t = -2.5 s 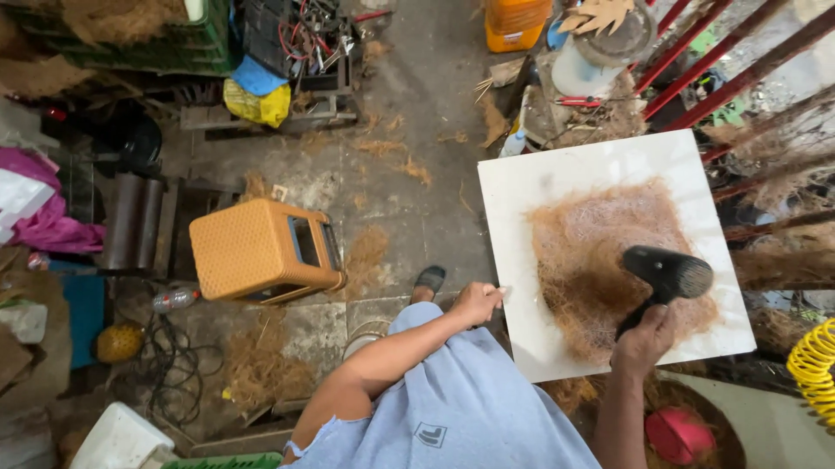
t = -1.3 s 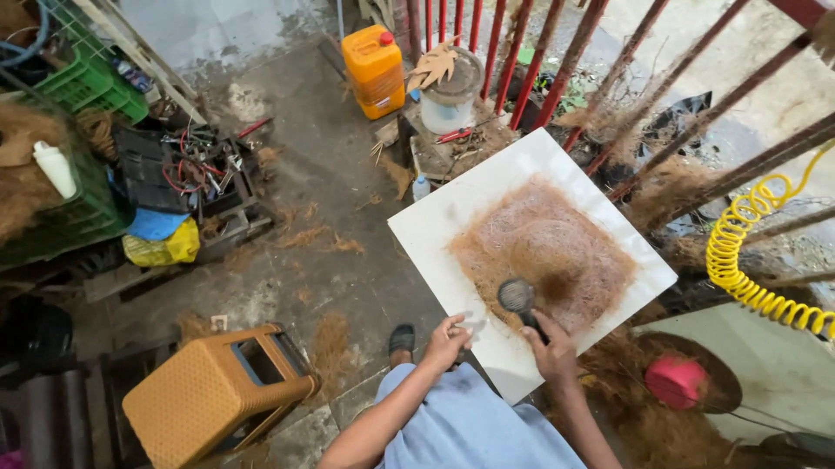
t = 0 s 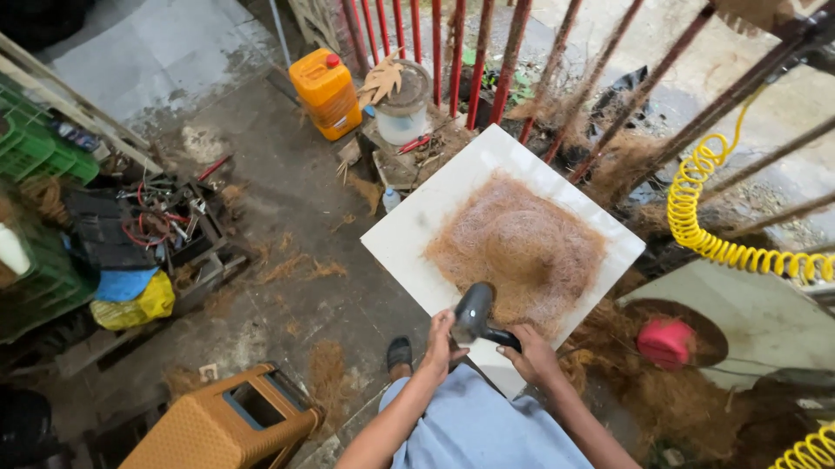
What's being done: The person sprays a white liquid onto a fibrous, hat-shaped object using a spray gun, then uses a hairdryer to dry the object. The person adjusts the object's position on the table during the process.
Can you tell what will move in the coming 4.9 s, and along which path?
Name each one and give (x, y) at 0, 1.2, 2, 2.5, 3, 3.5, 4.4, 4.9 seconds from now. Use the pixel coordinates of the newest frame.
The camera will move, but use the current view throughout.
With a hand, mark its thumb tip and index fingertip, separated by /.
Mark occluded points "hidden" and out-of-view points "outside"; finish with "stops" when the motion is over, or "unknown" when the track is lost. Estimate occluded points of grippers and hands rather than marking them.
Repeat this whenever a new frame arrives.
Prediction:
black hairdryer: (476, 317) (548, 286) (610, 275) (581, 316) (601, 314) (537, 325) (493, 239) (505, 216)
left hand: (450, 315)/(452, 312) (450, 349)/(445, 340) (445, 358)/(448, 350) (452, 353)/(455, 364) (455, 367)/(451, 356) (445, 353)/(453, 360) (440, 356)/(446, 358) (426, 314)/(428, 315)
right hand: (500, 345)/(506, 332) (547, 318)/(535, 323) (602, 304)/(584, 305) (578, 346)/(566, 351) (595, 346)/(585, 351) (543, 356)/(535, 363) (498, 270)/(495, 279) (502, 244)/(497, 252)

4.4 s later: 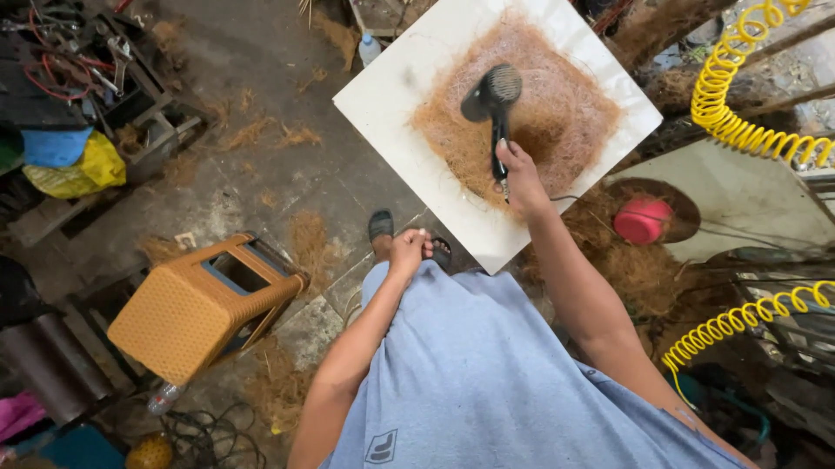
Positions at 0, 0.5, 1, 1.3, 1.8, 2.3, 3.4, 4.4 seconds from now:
black hairdryer: (496, 99) (513, 68) (529, 26) (461, 84) (484, 98) (502, 124) (472, 134) (496, 152)
left hand: (423, 231)/(429, 233) (409, 188)/(411, 188) (412, 97)/(408, 89) (423, 104)/(417, 91) (422, 111)/(417, 110) (430, 170)/(429, 171) (453, 41)/(448, 49) (422, 98)/(422, 98)
right hand: (497, 139)/(492, 150) (504, 106)/(497, 116) (511, 65)/(499, 77) (464, 121)/(460, 129) (473, 135)/(465, 140) (477, 156)/(470, 156) (446, 172)/(456, 171) (472, 178)/(467, 180)

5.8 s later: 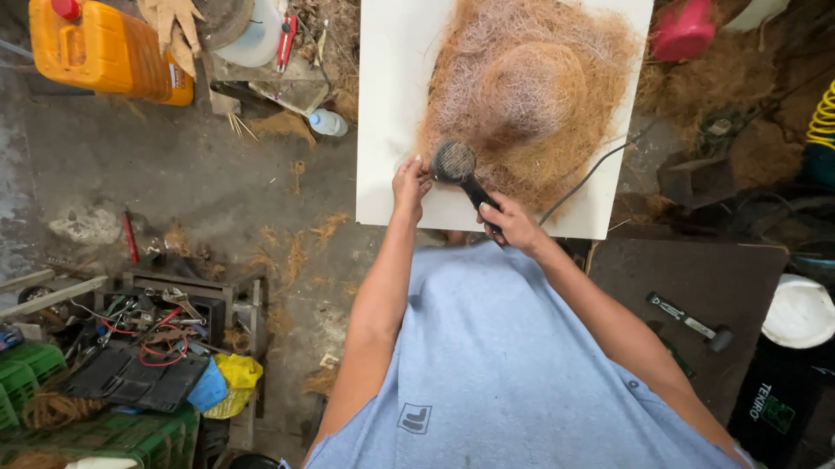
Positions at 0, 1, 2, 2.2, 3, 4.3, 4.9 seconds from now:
black hairdryer: (458, 169) (490, 101) (496, 74) (478, 91) (554, 138) (559, 136) (547, 163)
left hand: (422, 157)/(420, 158) (433, 155)/(432, 156) (431, 160)/(431, 156) (430, 158)/(430, 156) (436, 159)/(427, 160) (445, 157)/(440, 154) (445, 158)/(444, 155)
right hand: (482, 205)/(479, 209) (499, 153)/(496, 157) (501, 126)/(493, 134) (491, 138)/(485, 145) (559, 191)/(550, 188) (562, 193)/(554, 186) (559, 211)/(549, 208)

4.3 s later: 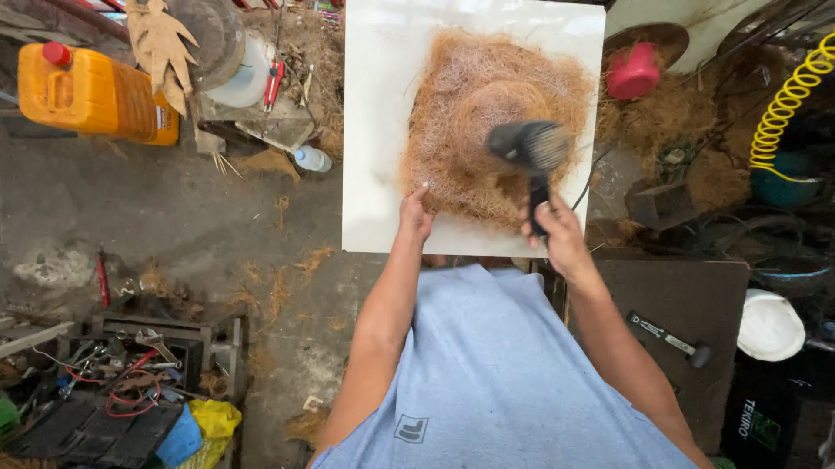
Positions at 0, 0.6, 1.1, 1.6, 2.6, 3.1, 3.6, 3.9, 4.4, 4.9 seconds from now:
black hairdryer: (532, 152) (523, 178) (565, 164) (553, 110) (493, 190) (513, 37) (519, 13) (481, 21) (595, 27) (587, 129)
left hand: (428, 181)/(423, 179) (428, 182)/(426, 180) (429, 181)/(429, 176) (415, 186)/(412, 185) (432, 189)/(424, 189) (429, 186)/(420, 181) (432, 183)/(421, 178) (428, 184)/(419, 183) (439, 182)/(424, 187) (446, 189)/(425, 193)
right hand: (539, 204)/(531, 199) (537, 222)/(528, 221) (562, 210)/(551, 211) (548, 163)/(535, 167) (515, 224)/(513, 230) (538, 83)/(532, 92) (544, 43)/(541, 59) (521, 48)/(518, 57) (612, 62)/(607, 74) (624, 149)/(621, 160)

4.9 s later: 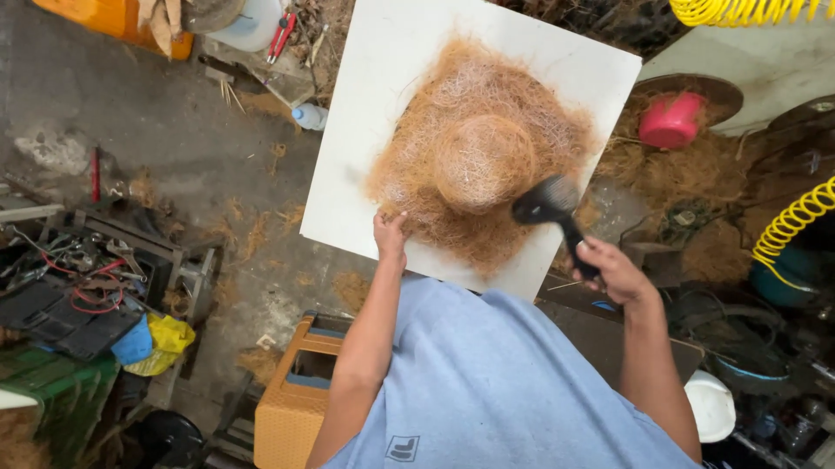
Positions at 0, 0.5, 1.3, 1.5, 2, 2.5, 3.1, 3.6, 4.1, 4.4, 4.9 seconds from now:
black hairdryer: (549, 207) (425, 144) (580, 148) (562, 200) (411, 217) (471, 84) (448, 83) (403, 107) (379, 169) (384, 188) (390, 210)
brown fibrous hat-shaped object: (481, 159) (482, 154) (472, 164) (473, 165) (475, 159) (469, 167) (466, 171) (463, 172) (479, 156) stops
left hand: (406, 213)/(387, 208) (387, 207)/(374, 205) (376, 207)/(373, 206) (378, 206)/(374, 206) (381, 209)/(380, 208) (379, 211)/(379, 210) (376, 211)/(377, 205) (374, 211)/(374, 204) stops
right hand: (576, 242)/(572, 250) (460, 194)/(455, 187) (584, 191)/(576, 198) (574, 243)/(569, 248) (442, 252)/(447, 256) (484, 130)/(481, 142) (472, 129)/(474, 123) (439, 146)/(441, 153) (417, 203)/(421, 204) (417, 221)/(420, 225) (425, 243)/(435, 250)

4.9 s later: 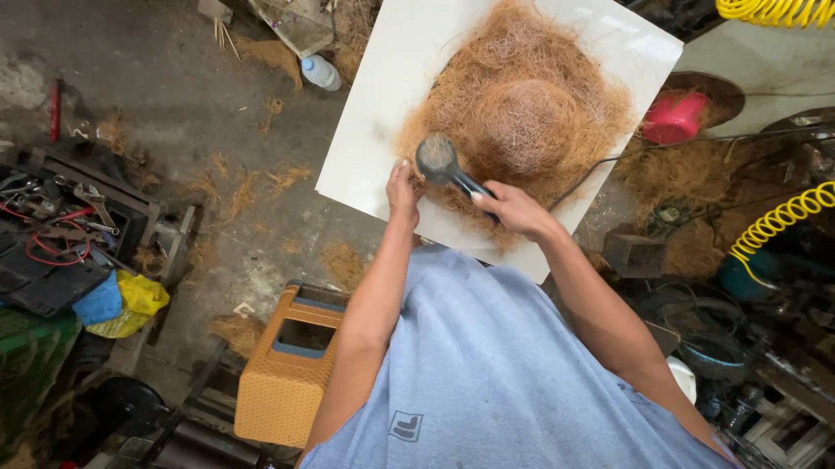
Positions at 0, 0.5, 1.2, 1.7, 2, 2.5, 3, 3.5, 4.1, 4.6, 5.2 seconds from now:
black hairdryer: (441, 163) (572, 128) (584, 165) (653, 175) (622, 195) (625, 184) (651, 74) (674, 107) (638, 54) (534, 68) (448, 168)
left hand: (406, 162)/(408, 160) (414, 167)/(407, 165) (422, 170)/(412, 161) (424, 89)/(414, 72) (447, 41)/(444, 21) (391, 103)/(364, 86) (419, 171)/(409, 165) (395, 184)/(383, 180) (388, 181)/(388, 177) (394, 185)/(386, 173) (386, 187)/(375, 168)
right hand: (476, 200)/(484, 209) (580, 189)/(572, 191) (605, 216)/(594, 216) (640, 224)/(624, 223) (620, 238)/(604, 239) (620, 226)/(609, 228) (648, 123)/(630, 131) (664, 149)/(644, 155) (639, 101)/(620, 114) (560, 124)/(549, 126) (476, 207)/(476, 214)

